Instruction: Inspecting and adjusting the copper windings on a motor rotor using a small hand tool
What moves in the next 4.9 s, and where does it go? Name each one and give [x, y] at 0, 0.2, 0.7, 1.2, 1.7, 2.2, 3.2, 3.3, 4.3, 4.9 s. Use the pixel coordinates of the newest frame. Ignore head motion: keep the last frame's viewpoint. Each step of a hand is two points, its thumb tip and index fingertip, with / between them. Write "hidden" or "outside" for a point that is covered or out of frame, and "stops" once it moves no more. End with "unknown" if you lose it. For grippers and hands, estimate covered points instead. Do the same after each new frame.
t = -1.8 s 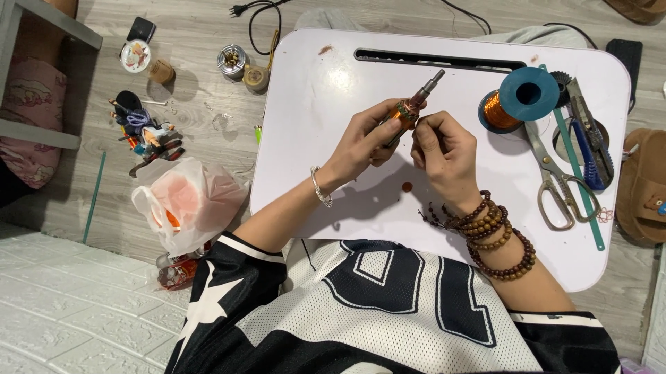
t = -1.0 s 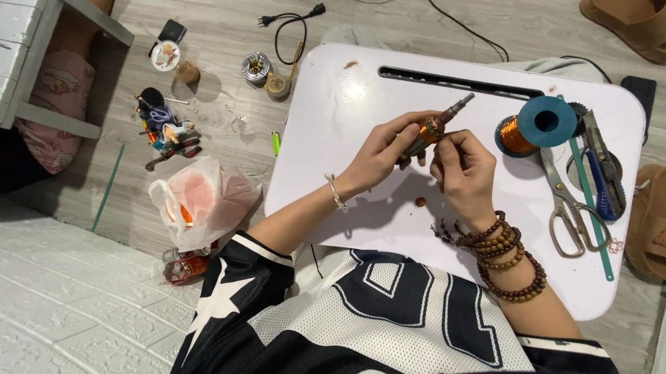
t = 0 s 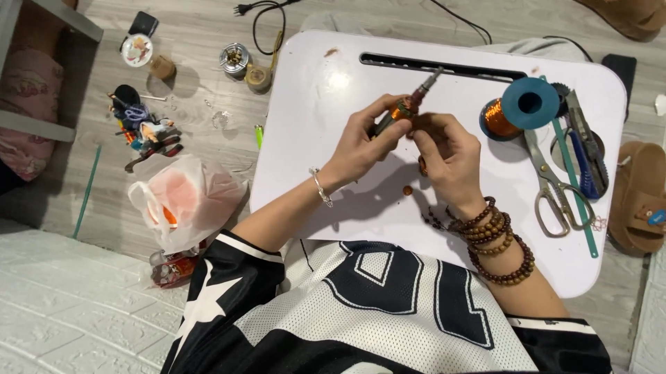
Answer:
copper-wound motor rotor: [402, 111] [401, 107] [389, 99] [348, 68] [348, 75] [398, 115] [407, 125] [407, 127] [416, 124] [410, 129]
small copper wire spool: [424, 164] [426, 164] [430, 169] [471, 147] [449, 176] [415, 153] [441, 160] [438, 161] hidden hidden
left hand: [406, 122]/[417, 96] [402, 119]/[414, 97] [396, 109]/[408, 94] [348, 76]/[365, 63] [354, 72]/[366, 82] [405, 123]/[410, 102] [390, 121]/[419, 112] [395, 125]/[422, 114] [405, 128]/[426, 104] [397, 123]/[423, 112]
right hand: [415, 127]/[411, 119] [431, 128]/[431, 113] [428, 187]/[421, 154] [443, 156]/[455, 136] [442, 156]/[471, 165] [413, 138]/[405, 122] [417, 135]/[408, 147] [417, 137]/[409, 148] [424, 135]/[417, 145] [421, 139]/[415, 150]

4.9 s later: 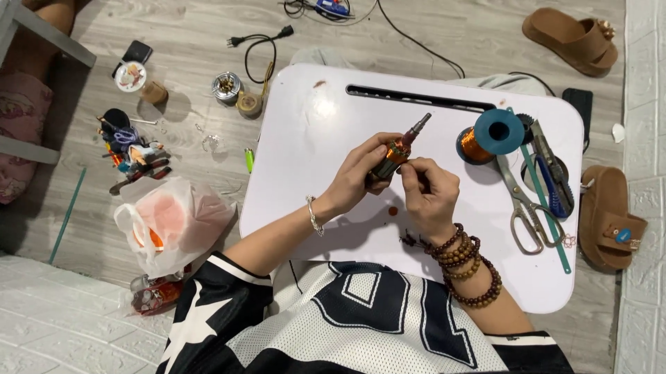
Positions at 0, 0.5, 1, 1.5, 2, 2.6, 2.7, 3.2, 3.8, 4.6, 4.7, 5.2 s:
left hand: [383, 149]/[406, 138] [389, 159]/[408, 142] [390, 154]/[407, 135] [395, 159]/[406, 141] [385, 151]/[405, 139] [390, 155]/[404, 161] [386, 155]/[406, 153] [384, 152]/[405, 142] [389, 158]/[405, 138] [382, 158]/[404, 143] [384, 159]/[405, 142] [383, 151]/[406, 135]

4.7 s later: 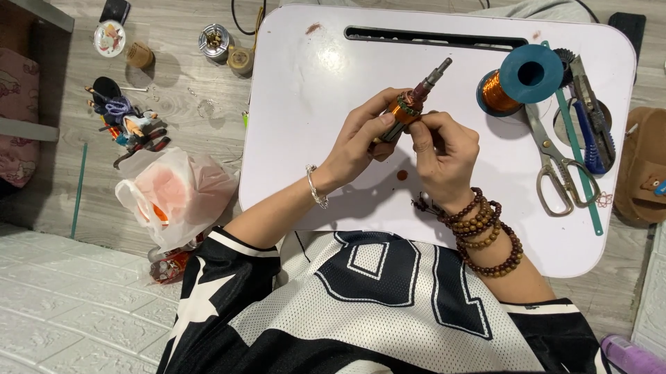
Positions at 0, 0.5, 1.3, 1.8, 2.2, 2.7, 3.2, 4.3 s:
left hand: [390, 117]/[416, 95] [388, 108]/[416, 86] [394, 108]/[418, 81] [397, 118]/[415, 90] [390, 110]/[416, 89] [396, 115]/[417, 91] [387, 104]/[410, 81] [389, 116]/[406, 89]

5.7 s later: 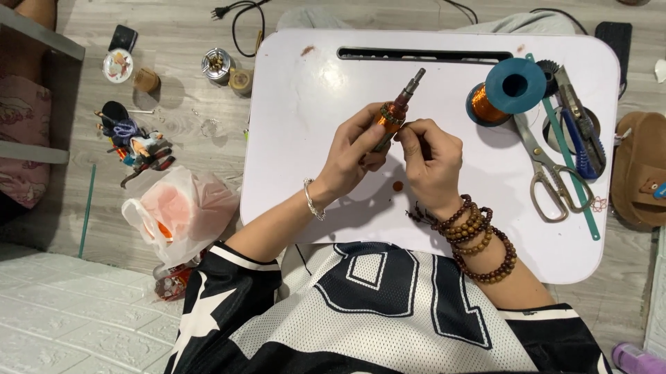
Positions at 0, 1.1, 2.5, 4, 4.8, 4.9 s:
left hand: [379, 129]/[400, 110] [377, 121]/[407, 124] [382, 127]/[401, 103] [386, 128]/[407, 116] [386, 124]/[402, 108] [385, 123]/[402, 108]
right hand: [404, 123]/[397, 139] [404, 122]/[400, 143] [408, 123]/[400, 137] [407, 124]/[400, 139] [395, 134]/[400, 131] [398, 130]/[400, 131]

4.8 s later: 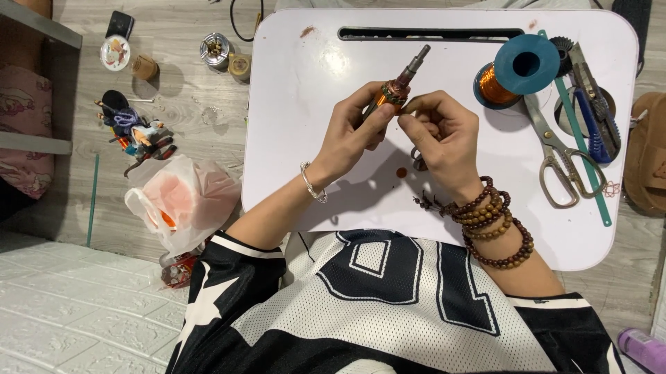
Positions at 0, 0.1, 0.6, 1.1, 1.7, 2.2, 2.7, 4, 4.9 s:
small copper wire spool: [420, 157] [419, 156] [420, 158] [418, 156] [419, 156] [414, 158] [411, 158] [403, 144] [402, 147]
left hand: [389, 106]/[406, 89] [388, 106]/[406, 90] [387, 104]/[406, 73] [383, 106]/[399, 77] [380, 106]/[396, 73] [390, 115]/[396, 86] [379, 100]/[401, 77] [391, 110]/[392, 76] [392, 108]/[394, 77]
right hand: [399, 117]/[404, 114] [402, 113]/[404, 114] [409, 110]/[404, 117] [408, 110]/[403, 115] [411, 110]/[407, 114] [403, 116]/[399, 120] [402, 113]/[399, 118] [401, 108]/[397, 115] [402, 173]/[398, 139]

